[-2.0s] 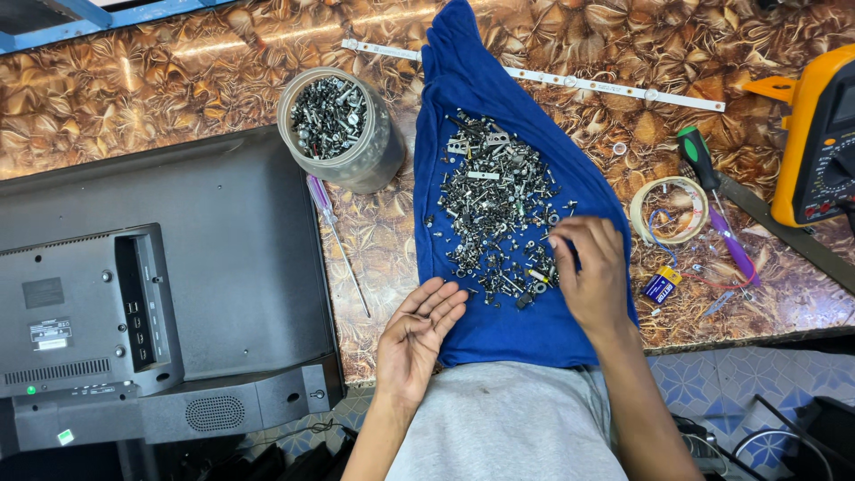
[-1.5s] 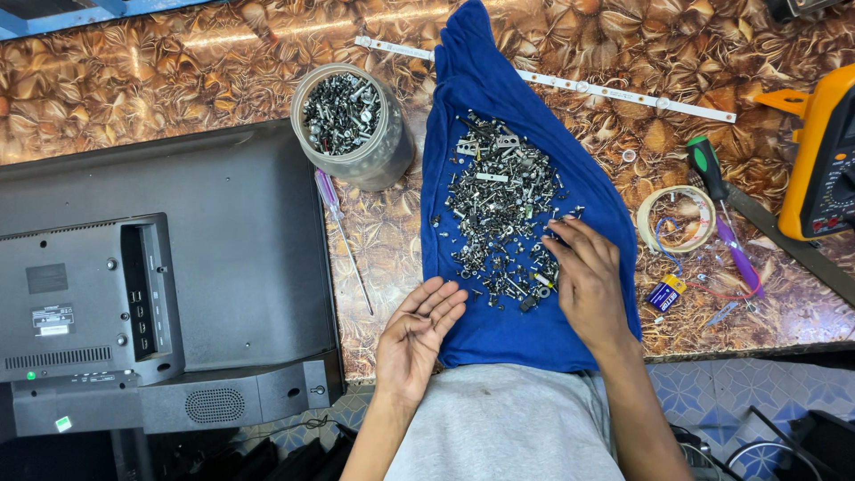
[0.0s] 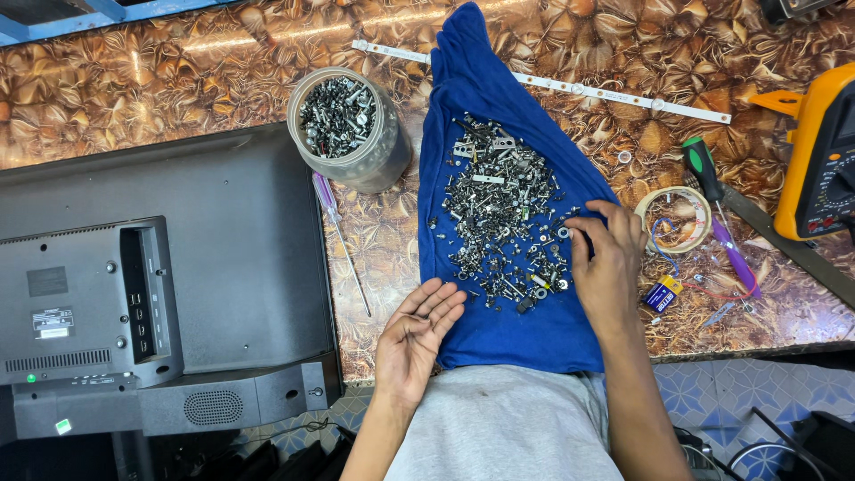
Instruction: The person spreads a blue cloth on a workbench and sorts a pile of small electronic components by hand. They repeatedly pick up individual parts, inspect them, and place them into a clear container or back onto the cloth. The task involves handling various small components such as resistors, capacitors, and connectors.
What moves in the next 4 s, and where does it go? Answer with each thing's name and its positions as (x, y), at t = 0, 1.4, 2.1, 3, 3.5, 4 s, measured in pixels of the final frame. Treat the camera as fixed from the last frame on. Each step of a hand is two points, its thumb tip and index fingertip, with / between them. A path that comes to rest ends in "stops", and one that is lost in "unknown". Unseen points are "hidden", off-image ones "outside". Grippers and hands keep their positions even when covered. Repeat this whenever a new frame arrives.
few small black screws: (406, 335) (406, 336) (412, 332) (462, 328) (468, 330) (467, 334)
small black screw: hidden (562, 220) (591, 221) (482, 339) (473, 327) (471, 331)
left hand: (430, 325)/(439, 283) (429, 324)/(438, 281) (434, 316)/(445, 278) (456, 313)/(494, 255) (452, 302)/(505, 256) (441, 294)/(504, 251)
right hand: (575, 230)/(567, 223) (569, 226)/(566, 218) (595, 220)/(596, 221) (489, 346)/(483, 334) (477, 336)/(480, 323) (515, 324)/(515, 311)

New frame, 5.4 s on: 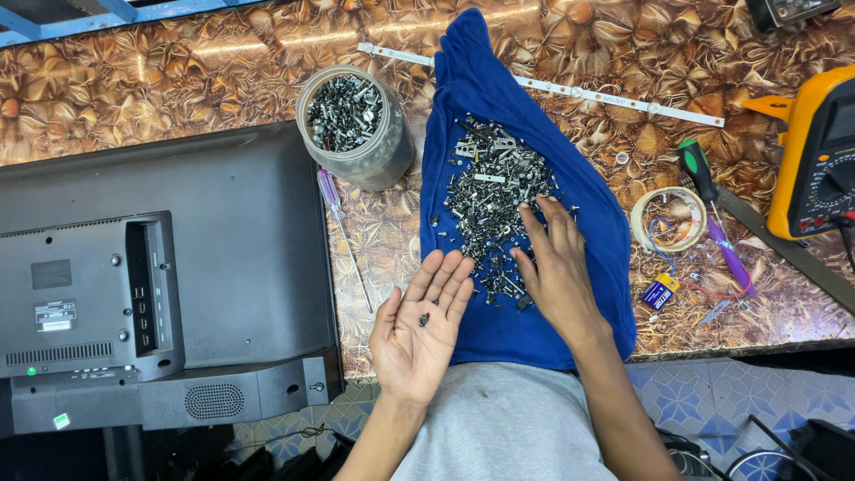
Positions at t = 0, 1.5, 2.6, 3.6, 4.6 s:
left hand: (396, 289)/(438, 255) (397, 289)/(435, 258) (390, 291)/(425, 259) stops
right hand: (515, 247)/(526, 207) (491, 267)/(507, 217) (509, 267)/(515, 216) (506, 293)/(500, 270) (557, 194)/(553, 185)

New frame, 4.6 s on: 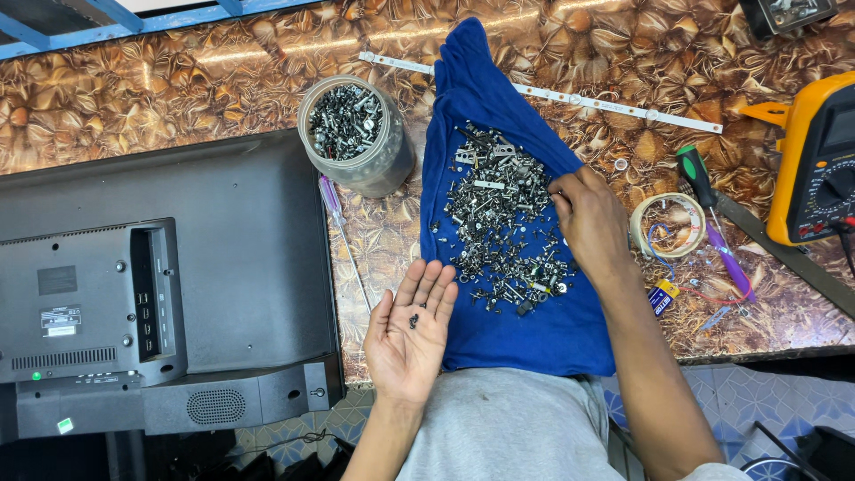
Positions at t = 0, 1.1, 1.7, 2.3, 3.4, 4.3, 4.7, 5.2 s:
small dark screw: (550, 194) (604, 265) (553, 249) hidden hidden hidden hidden hidden
right hand: (557, 198)/(553, 190) (602, 273)/(609, 262) (566, 253)/(560, 245) (495, 252)/(498, 226) (497, 315)/(494, 289) (489, 261)/(486, 234) (456, 272)/(465, 224) (471, 302)/(466, 256)

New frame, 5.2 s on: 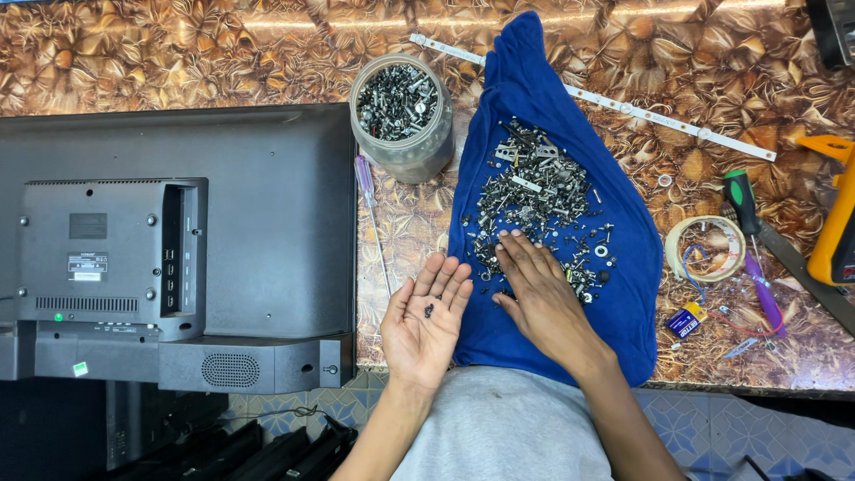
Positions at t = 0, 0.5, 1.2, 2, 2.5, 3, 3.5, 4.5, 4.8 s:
right hand: (493, 298)/(494, 251) (517, 278)/(521, 240) (509, 305)/(515, 258) (516, 313)/(522, 274) (556, 257)/(564, 216) (550, 253)/(556, 209) (503, 270)/(507, 229) (510, 304)/(513, 263) (516, 297)/(512, 263)

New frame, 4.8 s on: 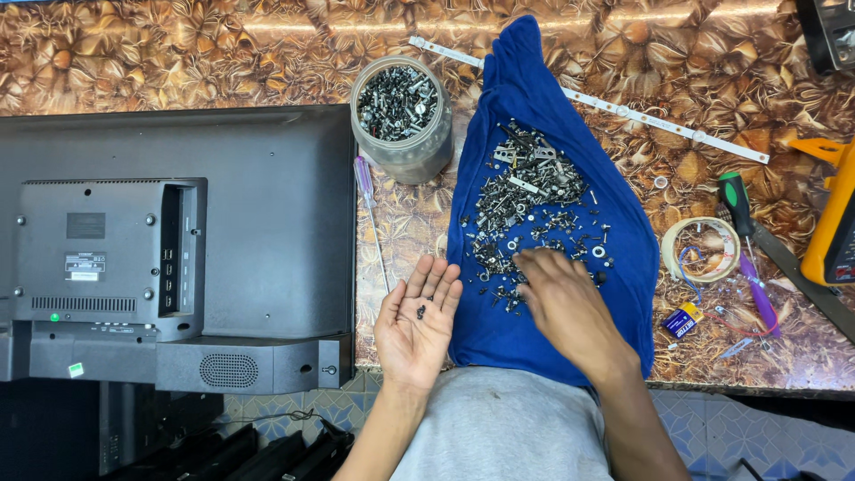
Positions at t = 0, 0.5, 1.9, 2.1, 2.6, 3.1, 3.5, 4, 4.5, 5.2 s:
right hand: (516, 296)/(513, 263) (583, 256)/(560, 211) (523, 222)/(498, 191) (521, 236)/(500, 202) (524, 273)/(520, 233) (534, 276)/(537, 244) (509, 234)/(498, 197) (494, 273)/(497, 230) (499, 287)/(500, 243) (511, 299)/(510, 262)

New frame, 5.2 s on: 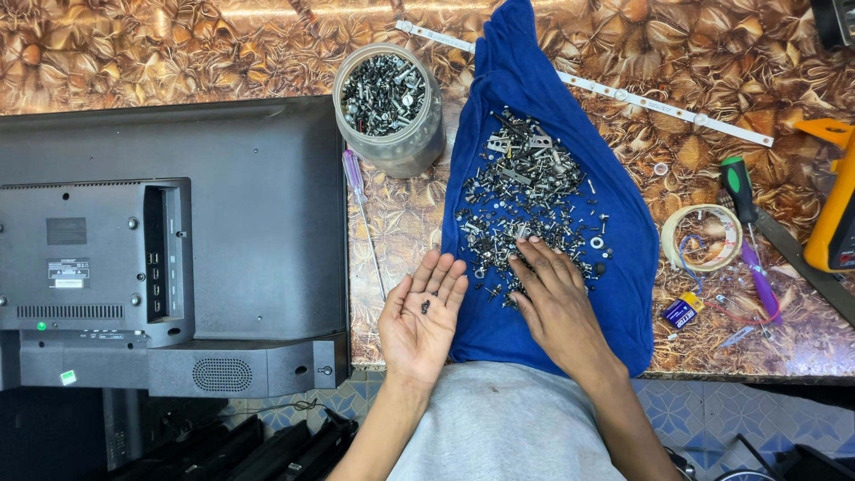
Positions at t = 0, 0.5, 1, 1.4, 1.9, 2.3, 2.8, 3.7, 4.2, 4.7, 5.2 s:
handful of mixed screws and metal parts: hidden hidden hidden hidden (554, 172) (568, 198) (600, 241) (591, 250) (609, 247) (604, 243) (598, 239)
right hand: (510, 293)/(507, 256) (565, 222)/(569, 181) (537, 223)/(548, 171) (541, 222)/(550, 173) (530, 207)/(538, 173) (551, 199)/(547, 194) (599, 221)/(585, 213) (599, 283)/(580, 212) (589, 252)/(585, 230) (589, 230)/(575, 233) (589, 240)/(574, 216)

